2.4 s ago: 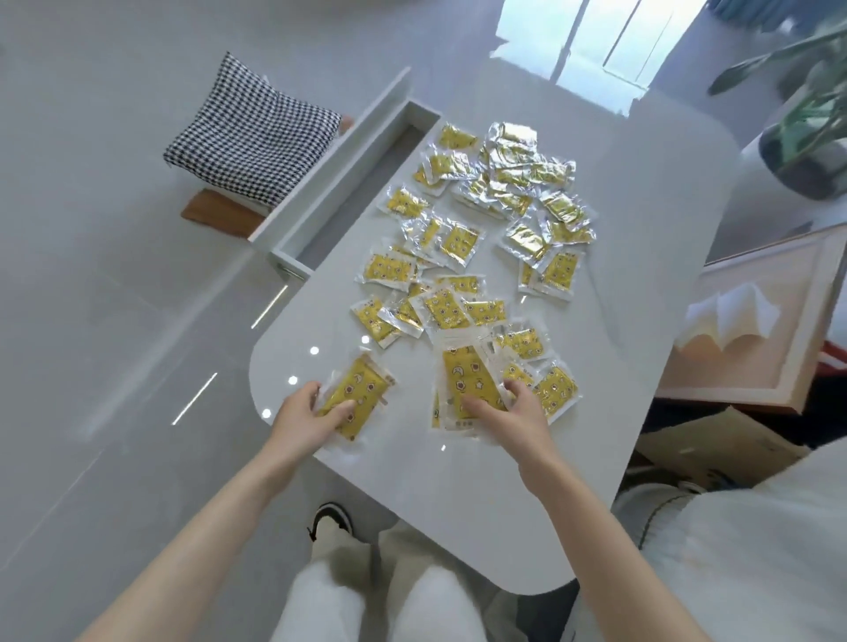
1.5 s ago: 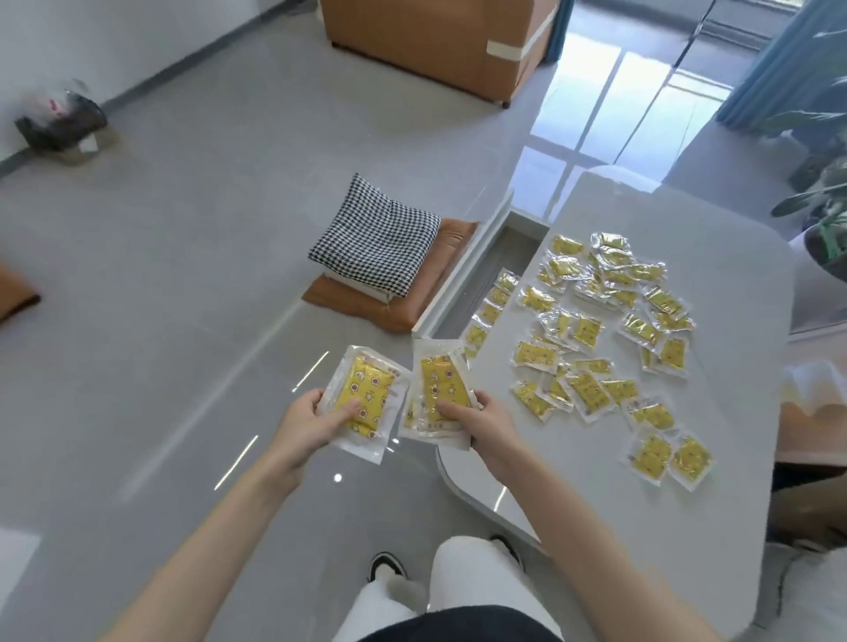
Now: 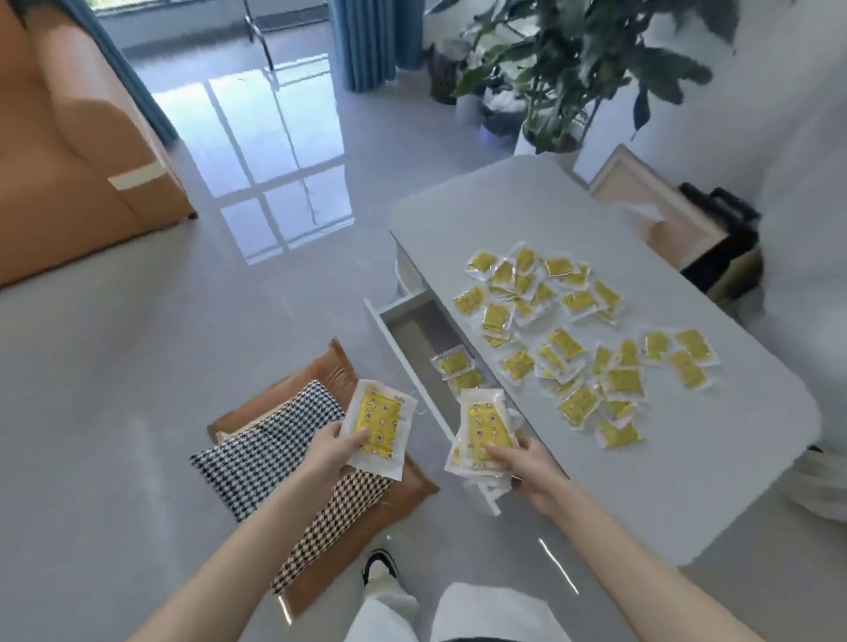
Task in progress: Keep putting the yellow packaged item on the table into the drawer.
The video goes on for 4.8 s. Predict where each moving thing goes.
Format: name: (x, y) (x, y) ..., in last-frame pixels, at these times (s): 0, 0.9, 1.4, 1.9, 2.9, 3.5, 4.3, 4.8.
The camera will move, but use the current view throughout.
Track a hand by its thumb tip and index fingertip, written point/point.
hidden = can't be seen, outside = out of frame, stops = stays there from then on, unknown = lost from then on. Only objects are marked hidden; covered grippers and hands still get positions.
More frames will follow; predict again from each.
yellow packet in clear wrapper: (380, 424) (448, 282) (465, 272) (434, 301) (436, 335) (435, 334) (414, 319) (414, 319)
bunch of yellow packets: (487, 430) (526, 364) (520, 360) (447, 360) (451, 354) (456, 352) (433, 338) (439, 335)
left hand: (370, 432)/(367, 431) (440, 285)/(434, 285) (455, 273)/(452, 272) (427, 298)/(427, 296) (439, 330)/(445, 323) (440, 325)/(443, 318) (414, 304)/(429, 300) (419, 315)/(438, 319)
right hand: (481, 448)/(494, 439) (524, 368)/(537, 365) (514, 356)/(522, 362) (444, 349)/(458, 364) (452, 349)/(469, 352) (454, 354)/(461, 358) (426, 326)/(438, 323) (423, 348)/(432, 329)

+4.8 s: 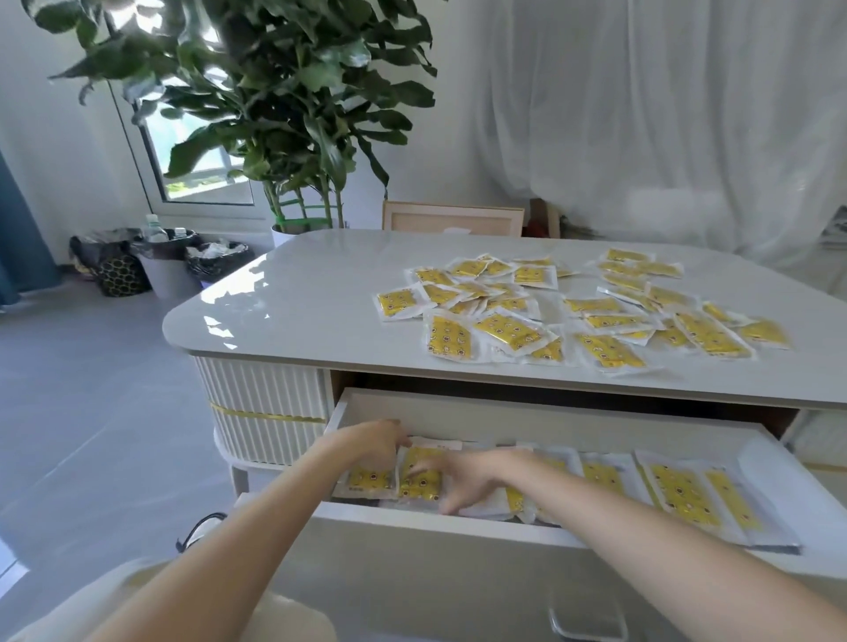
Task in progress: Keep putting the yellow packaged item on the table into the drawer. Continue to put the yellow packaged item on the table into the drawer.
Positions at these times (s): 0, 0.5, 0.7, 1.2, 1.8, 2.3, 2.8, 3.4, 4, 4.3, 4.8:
bunch of yellow packets: (423, 473) (419, 472) (438, 472) (469, 475) stops
yellow packet in clear wrapper: (450, 338) (450, 338) (450, 338) (450, 338) (450, 338) (450, 338) (451, 340) (442, 331) (453, 314) (458, 325) (461, 330)
bunch of yellow packets: (510, 331) (510, 331) (510, 331) (510, 331) (510, 331) (510, 331) (505, 334) (503, 330) (584, 329) (600, 352) (608, 362)
left hand: (378, 453)/(410, 432) (387, 479)/(405, 465) (388, 479)/(411, 464) (403, 492)/(439, 476) (425, 485)/(451, 468) (468, 402)/(479, 388) (449, 338)/(440, 312) (458, 345)/(420, 309) (460, 316)/(439, 309) (466, 328)/(457, 324) (468, 332)/(462, 326)
right hand: (437, 511)/(409, 469) (427, 503)/(415, 443) (466, 515)/(445, 432) (525, 518)/(508, 461) (550, 499)/(530, 460) (581, 403)/(559, 389) (518, 324)/(527, 306) (490, 344)/(525, 322) (578, 326)/(609, 316) (585, 346)/(619, 344) (589, 365)/(617, 357)

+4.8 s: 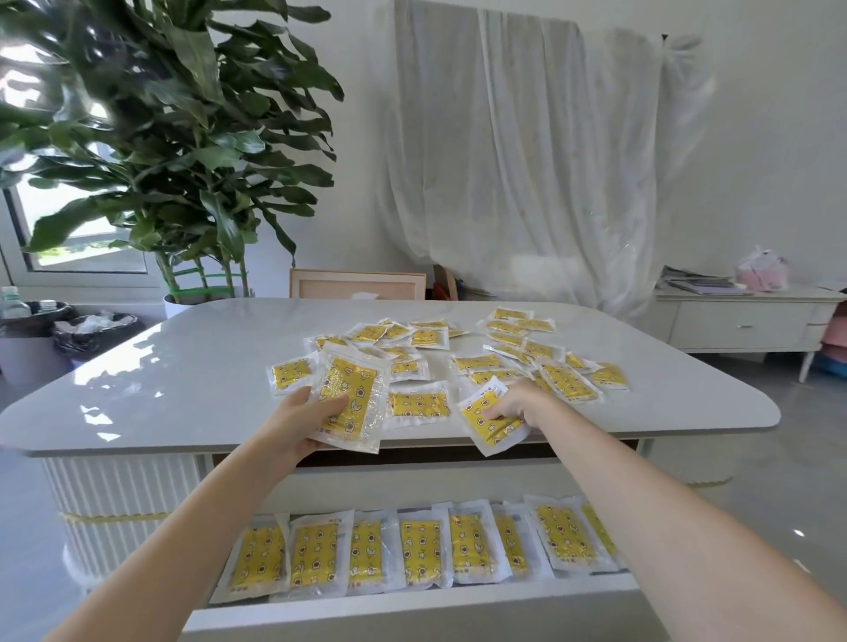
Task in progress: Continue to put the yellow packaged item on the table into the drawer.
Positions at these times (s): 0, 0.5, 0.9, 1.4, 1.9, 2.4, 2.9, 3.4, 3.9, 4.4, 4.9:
yellow packet in clear wrapper: (348, 398) (340, 421) (332, 427) (294, 518) (262, 531) (274, 550) stops
bunch of yellow packets: (492, 414) (507, 431) (497, 420) (427, 521) (422, 528) (409, 542) (402, 550) (444, 520) (502, 536) (508, 542) (508, 543)
left hand: (351, 401)/(347, 395) (343, 422)/(339, 415) (334, 431)/(332, 424) (294, 517)/(296, 507) (246, 532)/(245, 514) (255, 536)/(261, 491) (299, 584)/(316, 536) (369, 556)/(379, 518) (408, 578)/(431, 534) (380, 605)/(399, 547) (411, 524)/(417, 494)
right hand: (473, 420)/(499, 409) (495, 429)/(534, 397) (491, 415)/(523, 393) (412, 511)/(417, 528) (411, 521)/(414, 528) (395, 529)/(399, 536) (398, 537)/(401, 540) (452, 496)/(467, 497) (520, 505)/(516, 479) (488, 559)/(472, 527) (472, 510)/(462, 505)

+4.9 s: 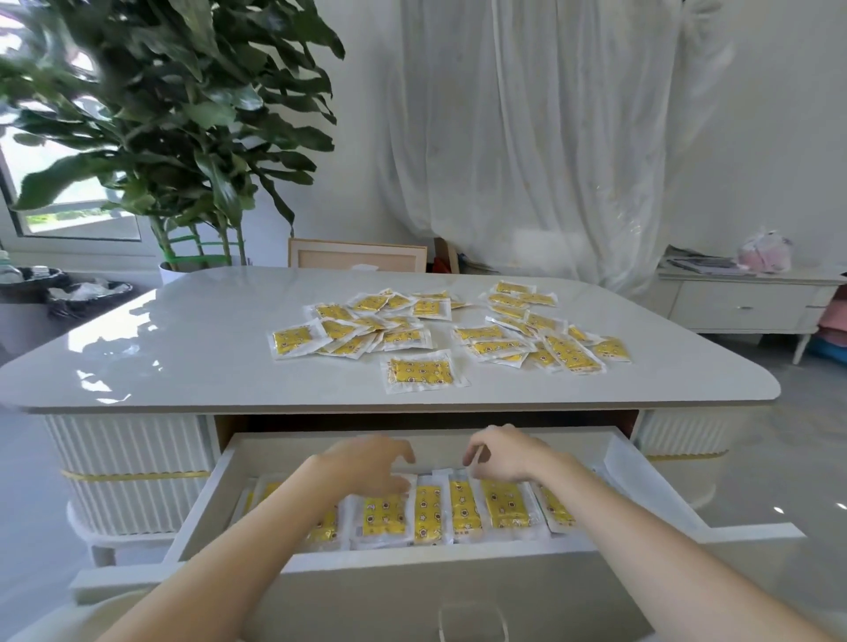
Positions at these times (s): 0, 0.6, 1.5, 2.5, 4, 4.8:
yellow packet in clear wrapper: (292, 339) (292, 339) (292, 339) (234, 365) (223, 367) (218, 376)
bunch of yellow packets: (341, 334) (341, 334) (333, 326) (306, 355) (301, 361) (308, 361)
yellow packet in clear wrapper: (421, 372) (410, 366) (395, 364) stops
left hand: (411, 480)/(417, 452) (339, 366)/(334, 334) (288, 359)/(284, 341) (241, 350)/(201, 340) (240, 380)/(198, 348) (232, 386)/(228, 378)
right hand: (471, 468)/(461, 464) (412, 370)/(409, 356) (333, 339)/(332, 331) (278, 358)/(323, 337) (283, 381)/(306, 333) (287, 367)/(314, 357)

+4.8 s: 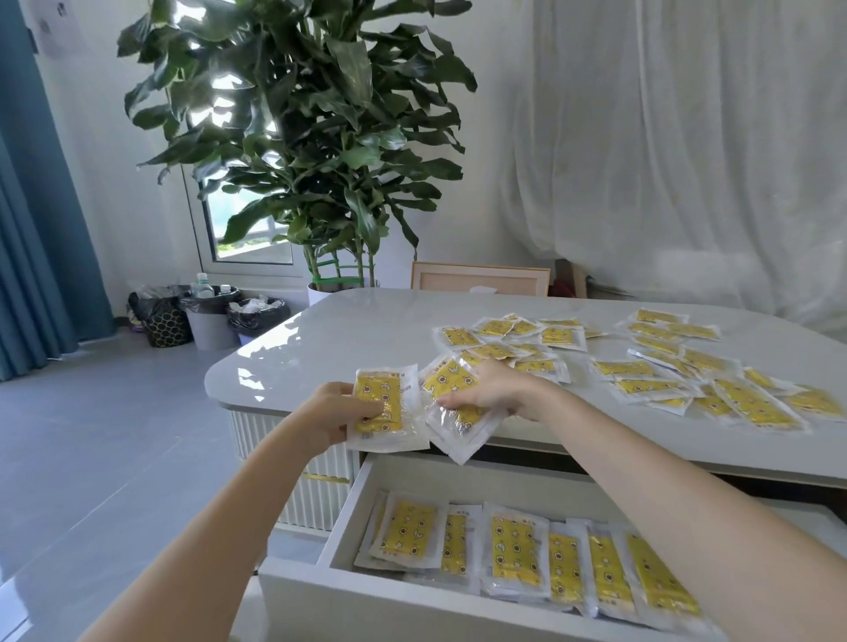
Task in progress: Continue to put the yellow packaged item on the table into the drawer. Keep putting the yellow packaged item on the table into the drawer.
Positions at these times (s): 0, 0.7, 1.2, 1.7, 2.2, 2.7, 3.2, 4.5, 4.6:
yellow packet in clear wrapper: (380, 402) (466, 538) (456, 521) (464, 539) stops
bunch of yellow packets: (458, 394) (607, 550) (603, 534) (662, 543) (793, 576) (814, 618) (810, 603) stops
yellow packet in clear wrapper: (543, 406) (543, 406) (543, 406) (543, 406) (543, 406) (543, 406) (543, 406) (522, 401) (519, 404)
left hand: (386, 411)/(380, 403) (463, 549)/(458, 541) (456, 523)/(433, 493) (544, 532)/(533, 515) (620, 606)/(630, 567) (636, 623)/(648, 618) (621, 594)/(633, 577) (521, 403)/(520, 384) (520, 407)/(515, 386)
right hand: (435, 398)/(458, 389) (599, 564)/(610, 556) (594, 525)/(623, 537) (666, 531)/(693, 521) (839, 572)/(836, 564) (758, 602)/(745, 594) (732, 553)/(723, 546) (623, 391)/(624, 376) (617, 395)/(617, 377)

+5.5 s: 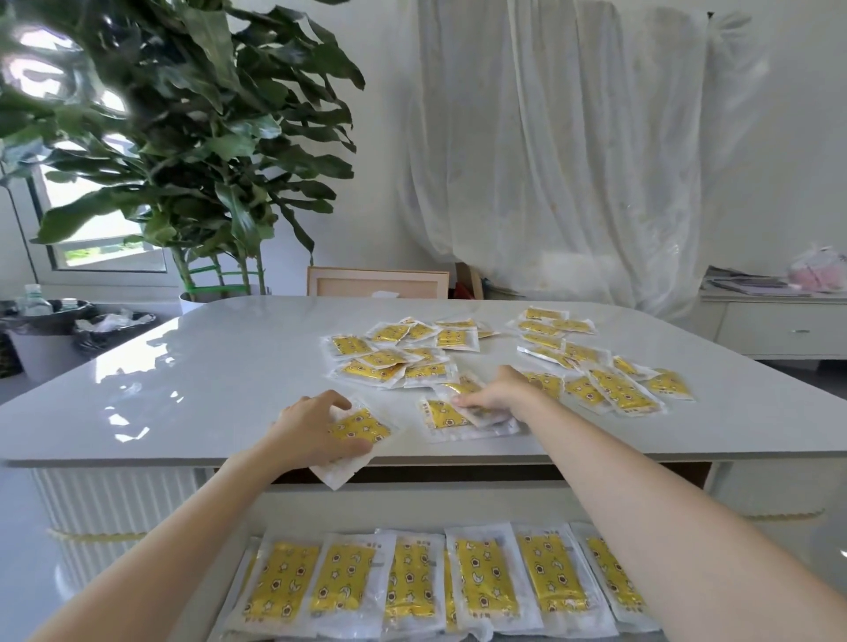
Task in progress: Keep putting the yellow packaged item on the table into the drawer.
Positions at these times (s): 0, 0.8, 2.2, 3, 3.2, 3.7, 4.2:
yellow packet in clear wrapper: (352, 434) (347, 422) (463, 545) (485, 549) (483, 544) (492, 538) (440, 537)
bunch of yellow packets: (474, 396) (462, 404) (593, 539) (645, 542) (643, 575) (643, 575) hidden
left hand: (372, 443)/(350, 406) (341, 433)/(351, 385) (466, 545)/(458, 512) (487, 544)/(470, 516) (486, 541)/(470, 514) (490, 547)/(474, 520) (360, 497)/(367, 493)
right hand: (439, 409)/(484, 403) (449, 407)/(466, 400) (577, 541)/(574, 518) (647, 531)/(653, 531) (662, 533)/(652, 516) (520, 526)/(525, 532) (457, 530)/(459, 523)

